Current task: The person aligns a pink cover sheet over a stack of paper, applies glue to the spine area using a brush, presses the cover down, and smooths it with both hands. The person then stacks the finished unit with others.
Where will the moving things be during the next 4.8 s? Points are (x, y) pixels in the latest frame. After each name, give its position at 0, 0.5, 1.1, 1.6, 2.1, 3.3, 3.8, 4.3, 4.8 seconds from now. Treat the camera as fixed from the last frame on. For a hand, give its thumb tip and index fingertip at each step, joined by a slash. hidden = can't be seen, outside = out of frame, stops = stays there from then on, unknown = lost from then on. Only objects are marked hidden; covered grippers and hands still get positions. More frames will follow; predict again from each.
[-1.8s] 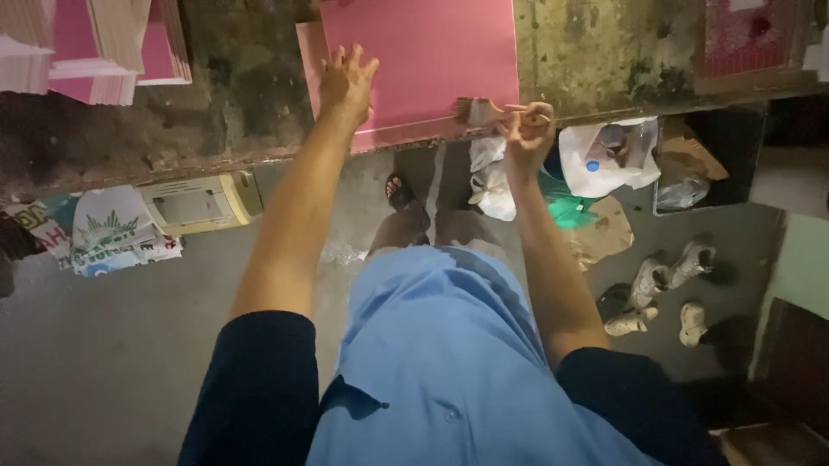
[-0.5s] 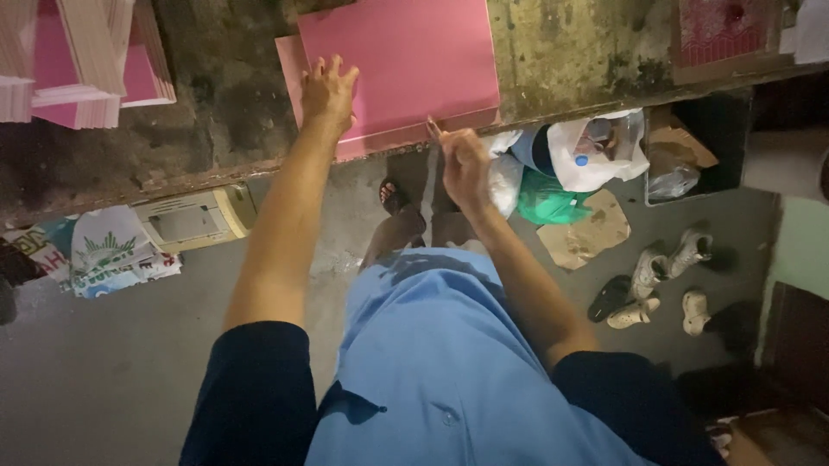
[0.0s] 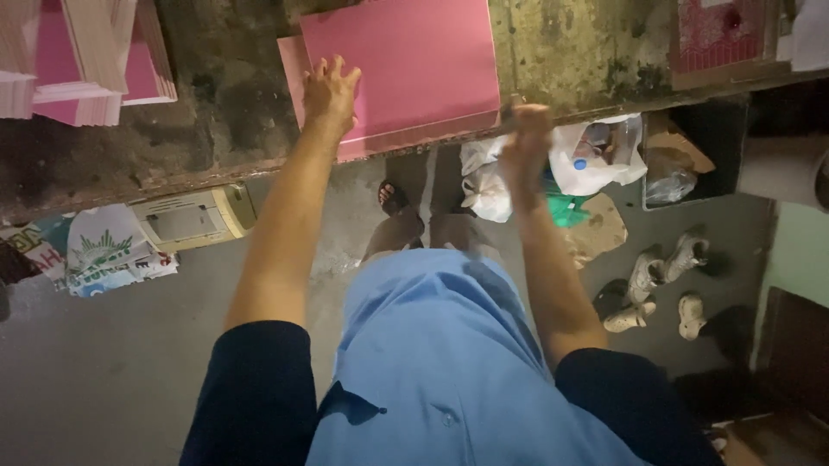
wooden-handled glue brush: (522, 111) (497, 120) (445, 132) (464, 125) (490, 125) (353, 147) (470, 119) (328, 157) (405, 135)
left hand: (353, 121)/(354, 81) (350, 121)/(352, 81) (348, 120)/(353, 79) (342, 117)/(354, 77) (347, 120)/(352, 77) (323, 112)/(355, 82) (341, 113)/(351, 64) (332, 117)/(349, 62) (340, 117)/(348, 62)
right hand: (523, 124)/(514, 115) (516, 131)/(523, 111) (466, 134)/(468, 130) (463, 136)/(458, 133) (493, 145)/(497, 129) (360, 177)/(341, 155) (471, 138)/(461, 138) (338, 162)/(325, 159) (427, 153)/(432, 137)

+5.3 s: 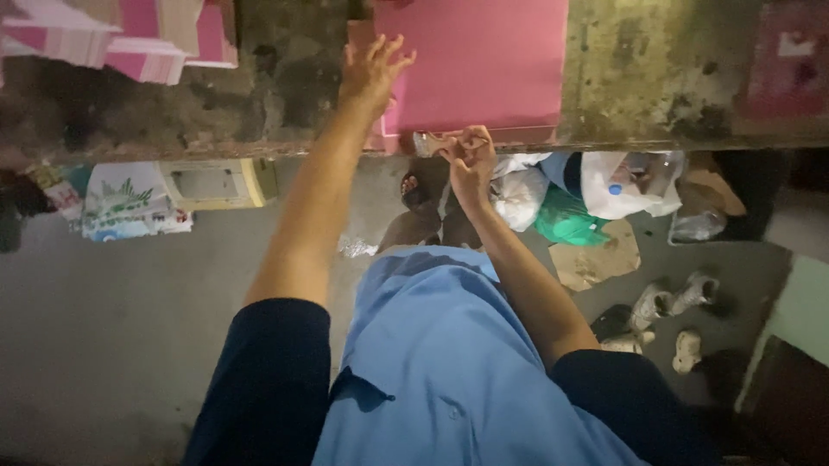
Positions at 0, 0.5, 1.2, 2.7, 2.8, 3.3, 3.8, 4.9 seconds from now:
wooden-handled glue brush: (443, 142) (591, 135) (414, 136) outside stops
left hand: (385, 101)/(413, 55) (388, 103)/(411, 58) (387, 106)/(411, 58) (416, 103)/(415, 57) (416, 103)/(415, 57) (416, 104)/(414, 56) (414, 106)/(413, 56) (410, 165)/(424, 102)
right hand: (452, 142)/(463, 141) (601, 148)/(601, 139) (410, 154)/(410, 153) (537, 156)/(559, 133) (535, 156)/(552, 134) (537, 155)/(551, 134) (537, 155)/(551, 135) (490, 138)/(481, 115)

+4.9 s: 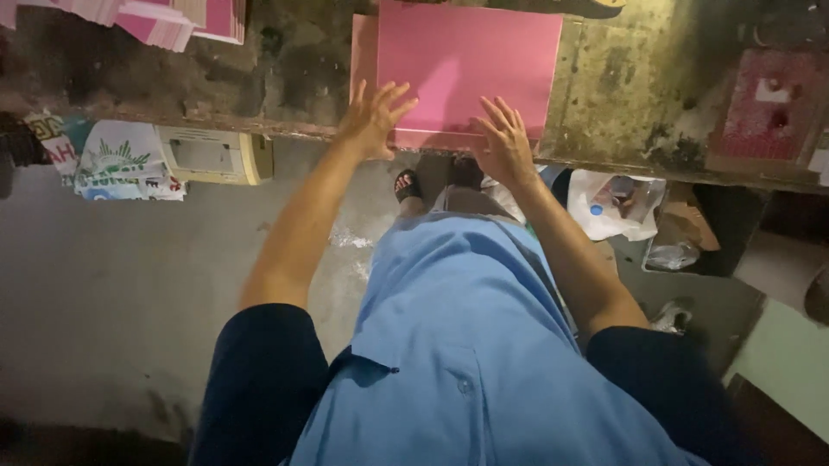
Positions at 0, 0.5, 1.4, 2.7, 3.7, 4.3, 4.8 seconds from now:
left hand: (397, 158)/(417, 99) (384, 150)/(412, 102) (384, 146)/(412, 104) (396, 137)/(388, 135) (394, 137)/(396, 132) (392, 137)/(376, 115) (389, 135)/(375, 134)

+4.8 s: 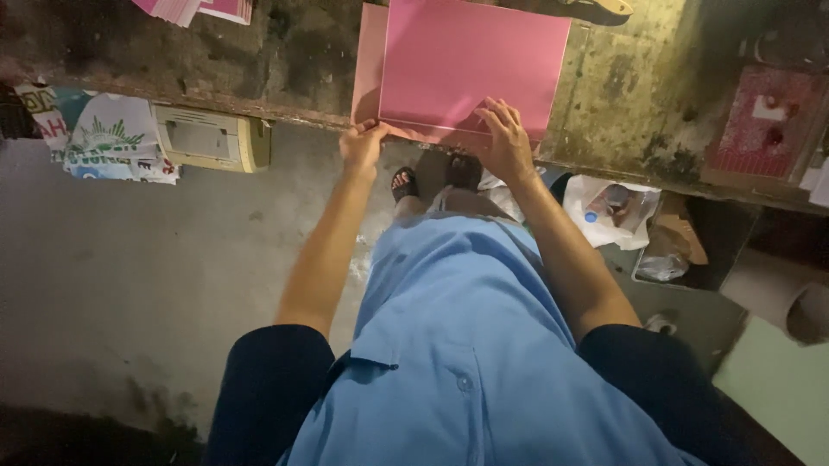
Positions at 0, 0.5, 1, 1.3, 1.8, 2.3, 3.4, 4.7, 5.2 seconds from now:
left hand: (392, 128)/(378, 125) (389, 123)/(389, 122) (415, 82)/(379, 71) (406, 63)/(382, 31) (418, 73)/(423, 62) (450, 65)/(436, 34) (415, 33)/(418, 13) (422, 27)/(422, 16) (422, 24)/(418, 7)
right hand: (467, 144)/(475, 113) (465, 139)/(474, 108) (472, 139)/(470, 116) (475, 130)/(473, 111) (458, 56)/(464, 69) (454, 62)/(457, 69) (454, 63)/(447, 56) stops

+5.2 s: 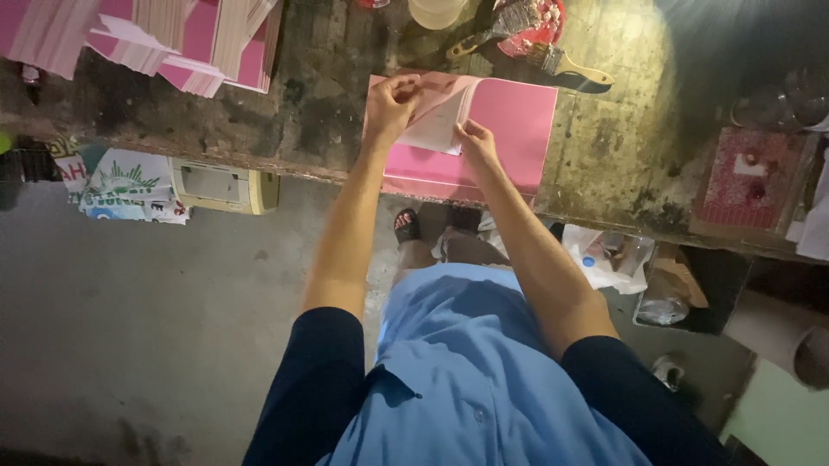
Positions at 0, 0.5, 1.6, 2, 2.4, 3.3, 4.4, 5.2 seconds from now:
pink-covered paper stack: (473, 131) (472, 130) (472, 131) (473, 130) (473, 131) (469, 159) (457, 273) (450, 285)
left hand: (425, 94)/(421, 79) (427, 93)/(411, 94) (432, 101)/(416, 85) (431, 147)/(424, 88) (424, 129)/(419, 97) (399, 148)/(412, 140) (393, 166)/(406, 161) (384, 172)/(406, 159)
right hand: (454, 124)/(446, 120) (453, 123)/(446, 120) (451, 122)/(446, 118) (457, 121)/(453, 117) (453, 111)/(461, 89) (511, 140)/(504, 136) (460, 300)/(465, 297) (445, 312)/(466, 294)

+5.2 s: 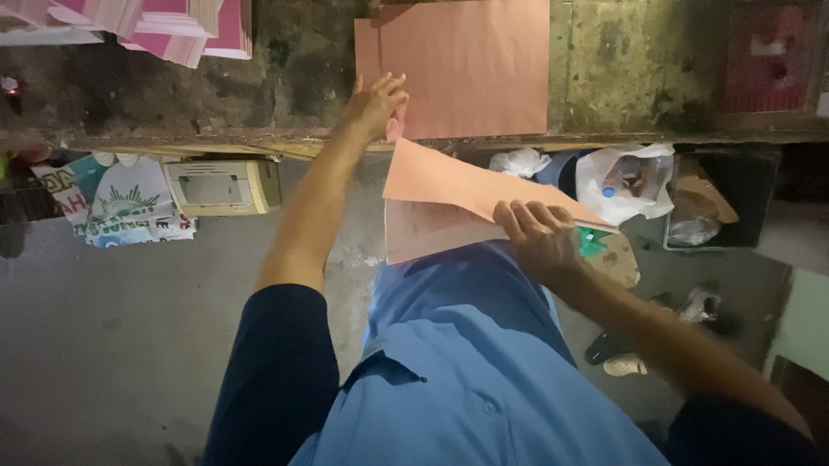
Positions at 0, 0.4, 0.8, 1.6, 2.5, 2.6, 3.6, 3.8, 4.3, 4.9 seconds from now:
pink-covered paper stack: (477, 205) (498, 177) (518, 137) (543, 102) (537, 40) (539, 36) (479, 62) (473, 64) (463, 63) (463, 57)
left hand: (385, 120)/(405, 103) (374, 167)/(408, 140) (423, 192)/(415, 150) (462, 99)/(443, 83) (380, 9)/(366, 3) (384, 4)/(367, 19) (406, 81)/(385, 50) (405, 80)/(385, 52) (398, 73)/(379, 54) (397, 76)/(378, 57)
right hand: (476, 233)/(495, 210) (533, 185)/(527, 178) (562, 144)/(561, 134) (650, 84)/(614, 59) (697, 32)/(692, 24) (697, 26)/(693, 15) (546, 43)/(545, 38) (543, 45)/(545, 46) (530, 53)/(541, 48) (538, 45)/(548, 25)

